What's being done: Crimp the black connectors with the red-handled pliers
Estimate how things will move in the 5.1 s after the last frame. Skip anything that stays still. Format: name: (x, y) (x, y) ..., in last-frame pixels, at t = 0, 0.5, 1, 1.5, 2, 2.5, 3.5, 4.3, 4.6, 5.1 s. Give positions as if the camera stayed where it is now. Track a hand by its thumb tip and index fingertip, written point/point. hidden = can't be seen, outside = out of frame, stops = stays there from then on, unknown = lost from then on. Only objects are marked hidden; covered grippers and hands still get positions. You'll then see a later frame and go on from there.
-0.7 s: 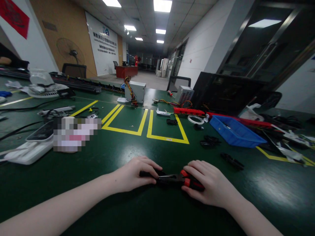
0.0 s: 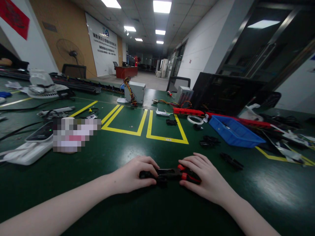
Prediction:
left hand: (155, 182)/(158, 180) (156, 182)/(159, 178) (154, 179)/(159, 176) (153, 179)/(158, 176) (154, 178)/(162, 165) (152, 181)/(160, 165) (153, 180)/(156, 174) (150, 176)/(160, 174) stops
right hand: (182, 180)/(178, 163) (188, 180)/(188, 163) (190, 181)/(189, 164) (190, 182)/(190, 167) (188, 182)/(188, 168) (191, 183)/(190, 168) (190, 181)/(190, 168) (191, 178)/(190, 161) (191, 180)/(190, 164) (189, 182)/(189, 166)

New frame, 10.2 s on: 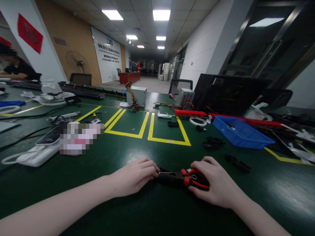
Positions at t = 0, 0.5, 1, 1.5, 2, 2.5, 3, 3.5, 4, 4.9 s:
red-handled needle-nose pliers: (184, 177) (185, 175) (185, 174) (186, 173) (185, 179) (188, 183) (188, 182) (189, 176) (184, 177) (183, 179)
black connector: (157, 172) (157, 172) (156, 173) (154, 174) (159, 180) (159, 180) (159, 180) (159, 180) (156, 176) (154, 176)
left hand: (151, 177)/(158, 180) (152, 178)/(160, 178) (154, 183)/(157, 177) (153, 181)/(159, 172) (182, 176)/(183, 168) (198, 183)/(195, 182) (200, 188)/(200, 176) (159, 156)/(161, 155) (151, 181)/(160, 173) (149, 181)/(158, 177)
right hand: (189, 184)/(190, 171) (192, 182)/(192, 168) (191, 180)/(192, 165) (191, 178)/(193, 162) (190, 183)/(193, 164) (193, 187)/(195, 162) (193, 187)/(196, 166) (194, 181)/(201, 164) (189, 184)/(191, 166) (189, 185)/(189, 168)

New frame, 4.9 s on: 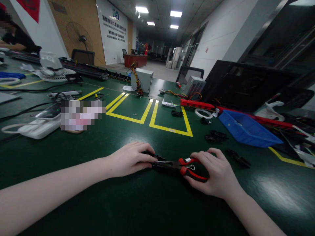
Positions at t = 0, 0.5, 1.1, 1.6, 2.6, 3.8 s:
left hand: (148, 164)/(157, 162) (148, 162)/(160, 156) (148, 162)/(159, 159) (148, 163)/(159, 162) (148, 166)/(159, 154) (150, 164)/(157, 159)
right hand: (187, 172)/(190, 157) (188, 171)/(190, 155) (188, 169)/(191, 153) (187, 170)/(189, 154) (185, 172)/(186, 158) (189, 169)/(183, 151)

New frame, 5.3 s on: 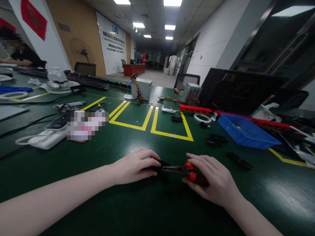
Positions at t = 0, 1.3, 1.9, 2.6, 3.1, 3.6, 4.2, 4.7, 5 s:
red-handled needle-nose pliers: (190, 172) (186, 172) (187, 172) (187, 172) (186, 172) stops
right hand: (185, 176)/(186, 162) (185, 177)/(185, 162) (186, 177)/(186, 162) (185, 177)/(186, 164) (185, 177)/(186, 164) (185, 177)/(185, 164) (180, 180)/(182, 167) (182, 178)/(183, 165) (183, 178)/(184, 164)

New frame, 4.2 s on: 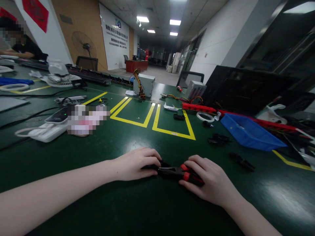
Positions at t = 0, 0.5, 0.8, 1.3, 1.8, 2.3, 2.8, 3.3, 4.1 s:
red-handled needle-nose pliers: (184, 173) (186, 172) (186, 172) (186, 172) (185, 172) (187, 173) (188, 169) (193, 169) (197, 165)
black connector: (157, 168) (158, 167) (158, 166) (158, 166) (158, 166) (158, 166) (157, 167) (156, 171) (155, 177)
left hand: (154, 173)/(161, 169) (154, 171)/(159, 168) (154, 172)/(162, 169) (154, 172)/(162, 169) (153, 172)/(163, 169) (154, 173)/(163, 169) (154, 173)/(163, 169) (155, 182)/(164, 168) (156, 190)/(165, 172)
right hand: (182, 179)/(184, 166) (184, 177)/(185, 163) (185, 176)/(186, 163) (185, 177)/(187, 164) (184, 177)/(185, 165) (184, 176)/(186, 165) (186, 173)/(184, 156) (199, 167)/(188, 159) (194, 165)/(197, 165)

